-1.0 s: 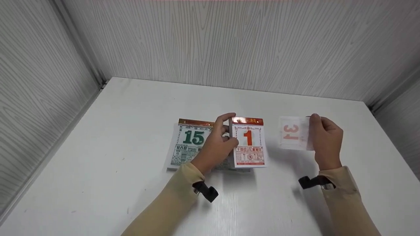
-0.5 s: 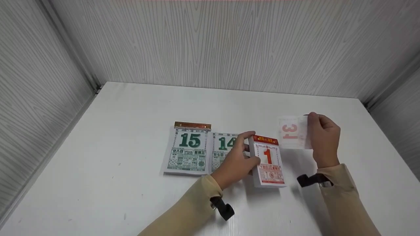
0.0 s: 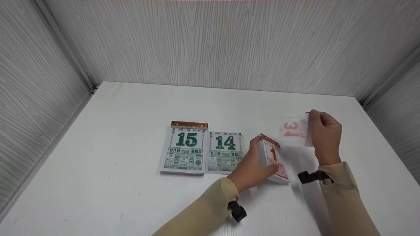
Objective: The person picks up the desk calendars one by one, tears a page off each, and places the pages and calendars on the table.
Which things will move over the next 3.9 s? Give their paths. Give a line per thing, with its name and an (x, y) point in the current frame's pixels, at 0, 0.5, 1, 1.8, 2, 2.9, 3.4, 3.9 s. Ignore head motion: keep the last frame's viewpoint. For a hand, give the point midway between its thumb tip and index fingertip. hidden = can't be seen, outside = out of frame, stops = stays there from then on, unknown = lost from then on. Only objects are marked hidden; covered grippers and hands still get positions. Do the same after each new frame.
small red tear-off calendar: (274, 159) (270, 162) (269, 162) (260, 154) stops
thin calendar page with red 31: (296, 130) (293, 133) (292, 133) (293, 134) (292, 135) (304, 126) (294, 145) (294, 149)
left hand: (267, 147) (265, 168) (279, 177) (267, 165) (267, 165) (269, 170) stops
right hand: (307, 110) (301, 111) (300, 111) (301, 111) (298, 114) (306, 111) (277, 143) (281, 145)

